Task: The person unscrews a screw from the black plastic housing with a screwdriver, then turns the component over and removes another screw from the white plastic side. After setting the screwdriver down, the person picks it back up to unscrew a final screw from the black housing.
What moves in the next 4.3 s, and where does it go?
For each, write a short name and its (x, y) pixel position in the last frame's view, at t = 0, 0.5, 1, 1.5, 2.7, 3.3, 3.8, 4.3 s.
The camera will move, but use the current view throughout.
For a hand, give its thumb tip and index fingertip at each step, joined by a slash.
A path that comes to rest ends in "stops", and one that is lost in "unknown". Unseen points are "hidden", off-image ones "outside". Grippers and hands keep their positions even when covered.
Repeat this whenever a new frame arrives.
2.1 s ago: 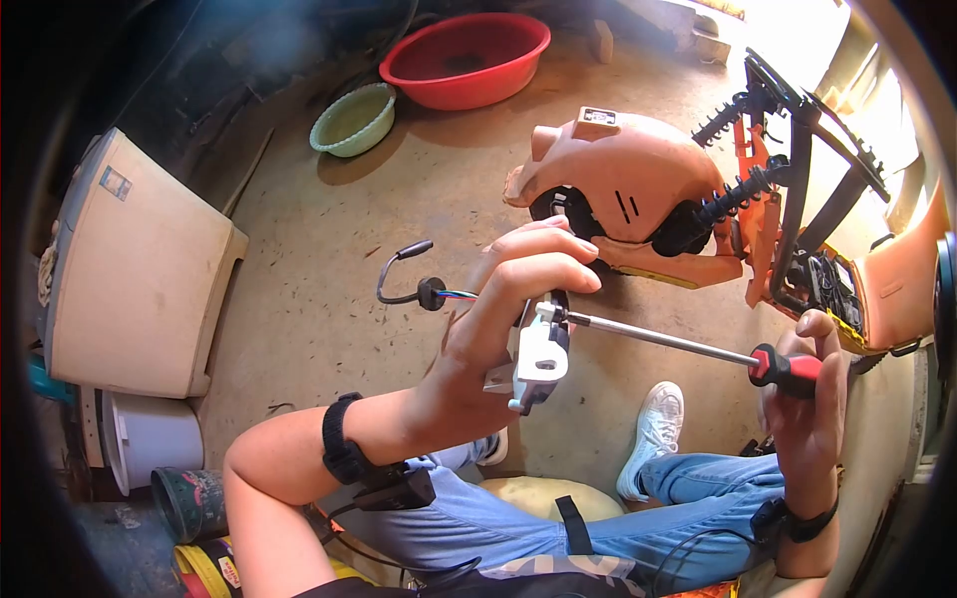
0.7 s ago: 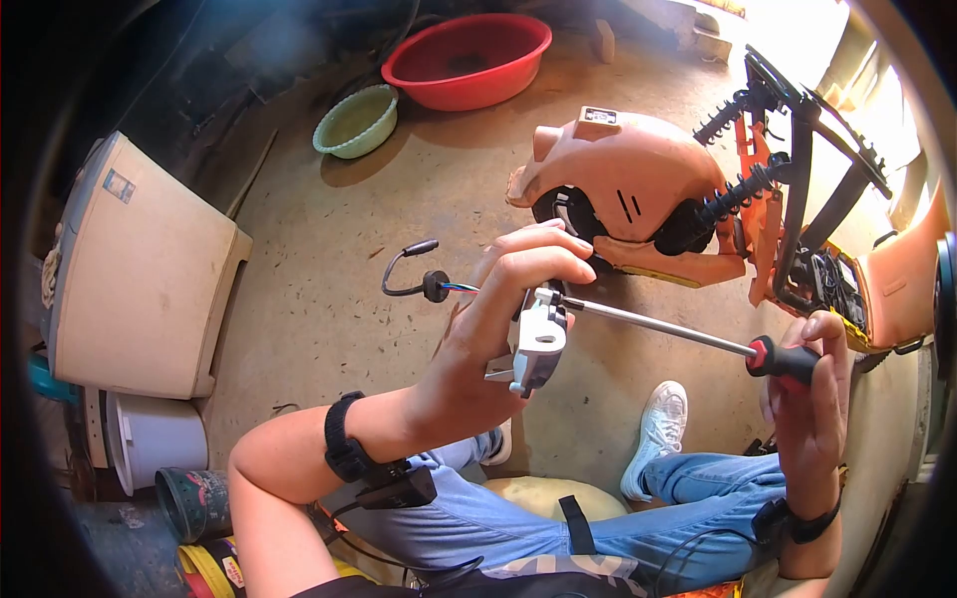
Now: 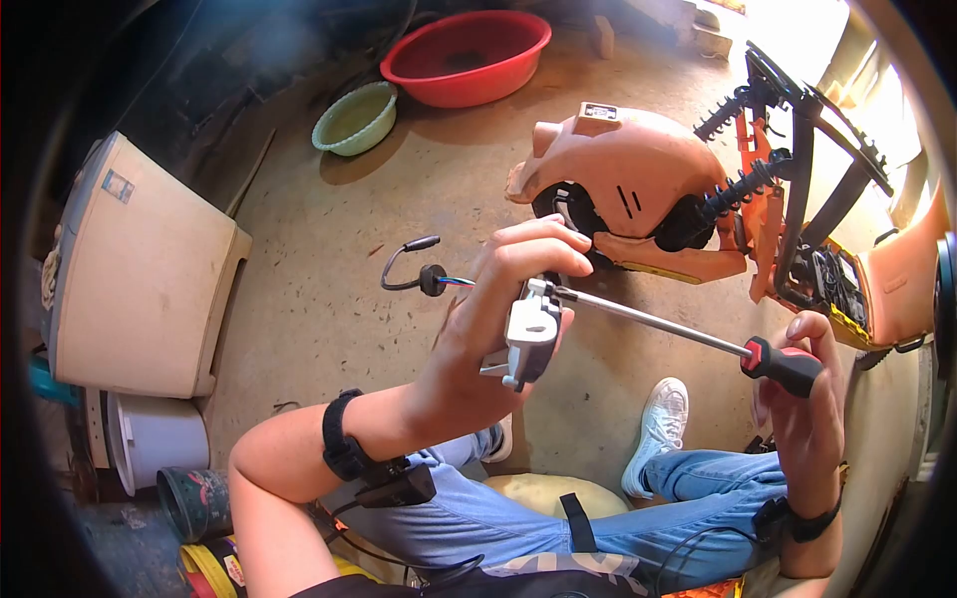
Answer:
red and black screwdriver: (715, 342) (709, 344) (711, 346) (705, 363) (701, 373) (693, 380) (688, 363) (677, 332)
black oval housing with white bracket and cable: (532, 335) (526, 323) (531, 328) (521, 330) (534, 314) (537, 319) (528, 283) (504, 268)
left hand: (562, 319)/(579, 269) (563, 316)/(574, 260) (560, 319)/(579, 265) (559, 317)/(585, 263) (559, 319)/(591, 263) (555, 317)/(593, 278) (552, 315)/(577, 243) (527, 304)/(557, 222)
right hand: (837, 342)/(787, 331) (836, 390)/(788, 337) (848, 370)/(785, 347) (829, 365)/(755, 383) (795, 430)/(730, 400) (737, 456)/(728, 384) (728, 430)/(724, 361) (700, 361)/(709, 333)

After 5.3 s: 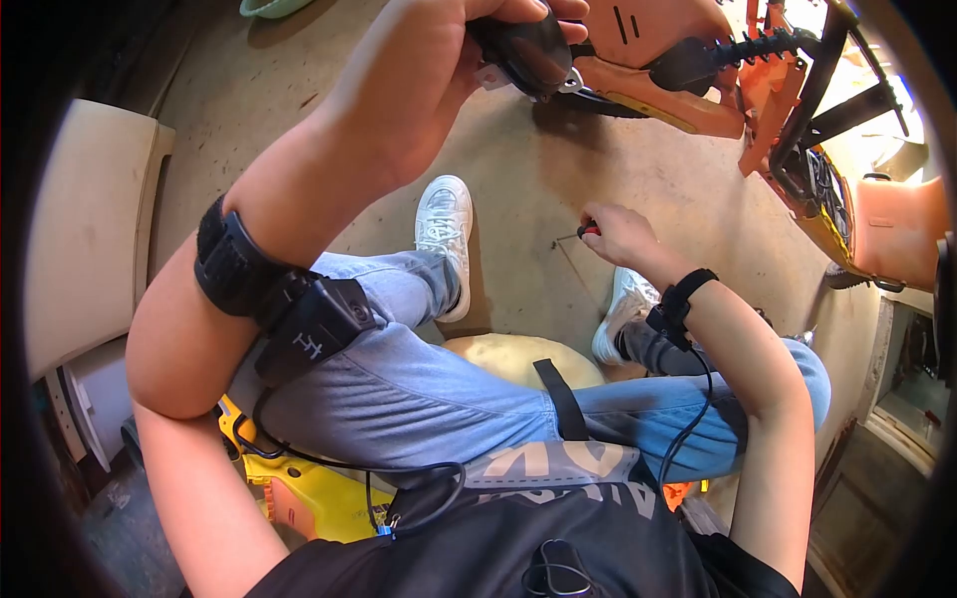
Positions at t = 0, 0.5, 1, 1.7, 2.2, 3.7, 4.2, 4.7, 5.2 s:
red and black screwdriver: (583, 232) (586, 221) (673, 114) (779, 124) (762, 130) (784, 150) (782, 162) (782, 164) (793, 114)
black oval housing with white bracket and cable: (523, 45) (525, 49) outside outside outside outside outside outside outside
small black screw: (553, 244) (556, 229) (554, 84) outside outside hidden hidden hidden outside
left hand: outside (532, 3)/(565, 10) (516, 3)/outside outside outside (612, 1)/outside (613, 30)/outside (621, 37)/outside outside
right hand: (591, 235)/(592, 225) (594, 226)/(595, 212) (720, 127)/(711, 118) (878, 197)/(841, 164) (872, 202)/(831, 167) (898, 228)/(857, 194) (882, 244)/(857, 203) (888, 232)/(853, 197) (892, 199)/(852, 164)

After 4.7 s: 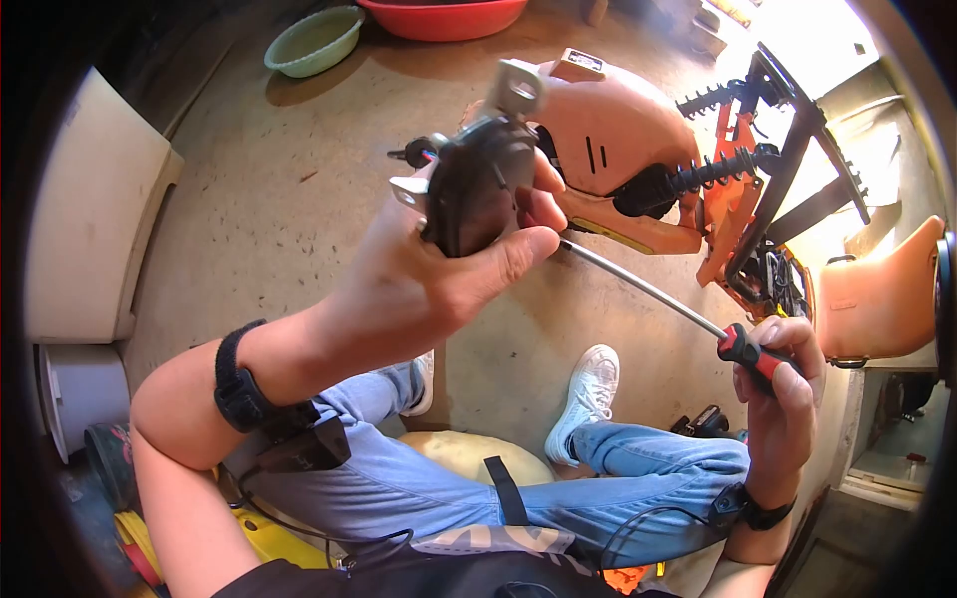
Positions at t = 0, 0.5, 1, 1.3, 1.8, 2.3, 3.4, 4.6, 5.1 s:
red and black screwdriver: (697, 318) (719, 266) (739, 286) (741, 292) (734, 299) (731, 297) (718, 282) (711, 277) (712, 277)
black oval housing with white bracket and cable: (481, 182) (459, 161) (462, 160) (510, 204) (527, 232) (530, 240) (543, 282) stops
small black screw: hidden (592, 159) (578, 150) (575, 150) (563, 160) (562, 161) (545, 164) (543, 157) (544, 156)
left hand: (546, 247)/(556, 196) (497, 151)/(493, 119) (550, 230)/(548, 47) (562, 258)/(650, 23) (570, 268)/(673, 88) (568, 269)/(682, 111) (560, 286)/(662, 241) (565, 272)/(663, 250) (562, 275)/(653, 244)
right hand: (793, 371)/(769, 336) (807, 337)/(777, 299) (846, 352)/(805, 321) (855, 366)/(808, 327) (848, 372)/(799, 328) (845, 370)/(796, 327) (852, 336)/(782, 304) (847, 328)/(801, 287) (847, 337)/(792, 292)

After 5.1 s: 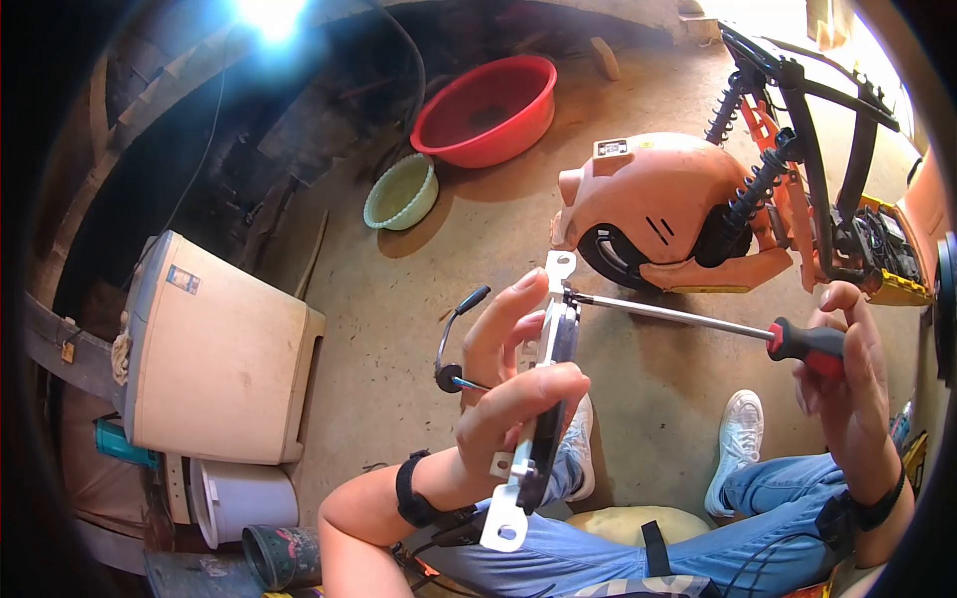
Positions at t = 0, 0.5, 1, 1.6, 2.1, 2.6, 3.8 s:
black oval housing with white bracket and cable: (546, 401) (548, 399) (552, 395) (548, 396) (543, 393) (546, 396) (528, 379)
left hand: (586, 386)/(574, 379) (588, 384)/(574, 371) (587, 382)/(580, 367) (587, 384)/(579, 368) (590, 387)/(573, 358) (588, 390)/(571, 363) (583, 379)/(562, 326)
right hand: (878, 319)/(828, 294) (871, 327)/(825, 297) (866, 335)/(827, 288) (858, 343)/(819, 299) (869, 332)/(822, 298) (869, 318)/(827, 300) (856, 340)/(807, 326)

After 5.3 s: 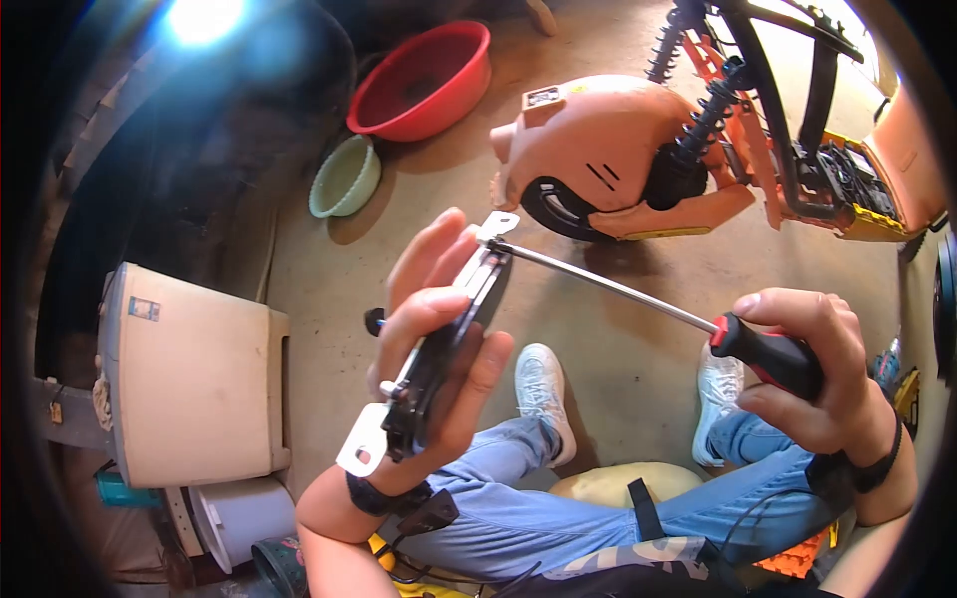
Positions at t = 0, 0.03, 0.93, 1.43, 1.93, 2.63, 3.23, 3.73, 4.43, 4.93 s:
red and black screwdriver: (682, 314) (683, 316) (689, 317) (685, 316) (688, 321) (677, 302) (642, 366) (640, 371) (639, 364) (624, 328)
black oval housing with white bracket and cable: (446, 347) (446, 349) (451, 357) (460, 349) (455, 358) (430, 284) (489, 335) (489, 344) (489, 359) (472, 351)
small black screw: (493, 244) (494, 245) (508, 255) (509, 250) (509, 255) hidden hidden hidden hidden hidden
small black screw: hidden hidden hidden hidden hidden hidden (617, 390) (617, 390) (613, 384) (543, 359)
left hand: (509, 348)/(465, 285) (509, 350)/(465, 287) (520, 366)/(479, 306) (524, 354)/(491, 296) (520, 367)/(480, 309) (483, 297)/(449, 230) (480, 299)/(496, 293) (485, 313)/(498, 298) (468, 336)/(488, 319) (450, 314)/(476, 303)
right hand: (744, 405)/(752, 307) (747, 405)/(751, 308) (792, 375)/(745, 303) (756, 391)/(743, 312) (782, 374)/(737, 312) (726, 338)/(713, 296) (649, 368)/(648, 354) (648, 373)/(647, 360) (646, 368)/(648, 354) (643, 326)/(649, 308)

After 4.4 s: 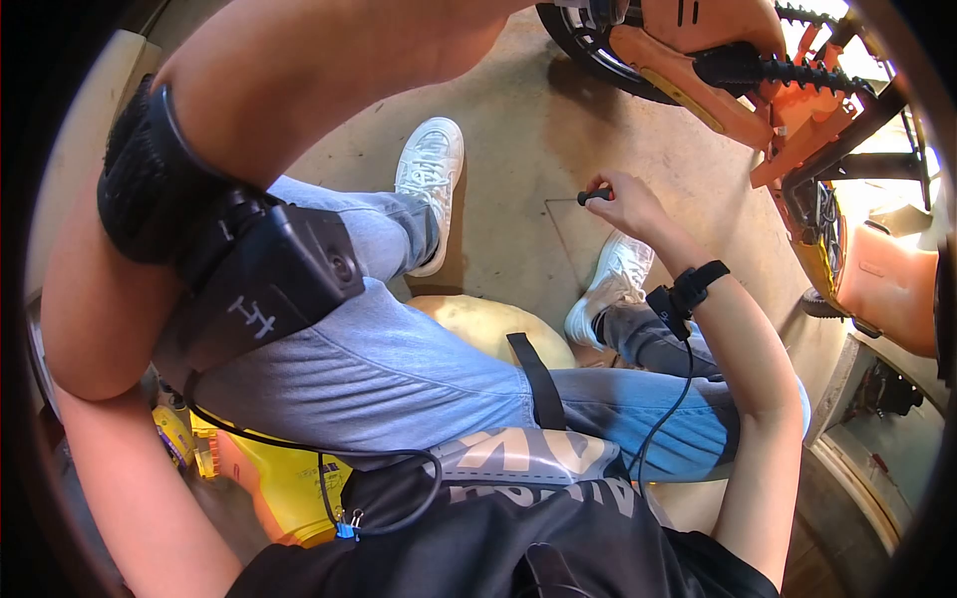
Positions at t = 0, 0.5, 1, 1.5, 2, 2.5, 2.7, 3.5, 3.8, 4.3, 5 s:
red and black screwdriver: (583, 197) (701, 136) (848, 210) (846, 211) (846, 216) (845, 214) (851, 196) (855, 189) (857, 191) (852, 190) (863, 198)
black oval housing with white bracket and cable: (601, 7) outside outside outside outside outside outside outside outside outside outside
small black screw: (543, 202) (584, 96) (723, 76) (740, 88) (736, 85) (792, 64) (789, 15) outside outside outside outside
left hand: outside outside outside (813, 25)/(779, 31) (800, 24)/(765, 35) (808, 71)/(769, 54) outside outside outside (786, 8)/outside outside
right hand: (593, 206)/(595, 193) (746, 152)/(737, 140) (933, 290)/(903, 248) (931, 295)/(898, 256) (925, 294)/(896, 256) (927, 296)/(896, 254) (933, 305)/(906, 255) (931, 311)/(906, 255) (933, 309)/(905, 255) (926, 309)/(900, 256) (929, 319)/(905, 263)

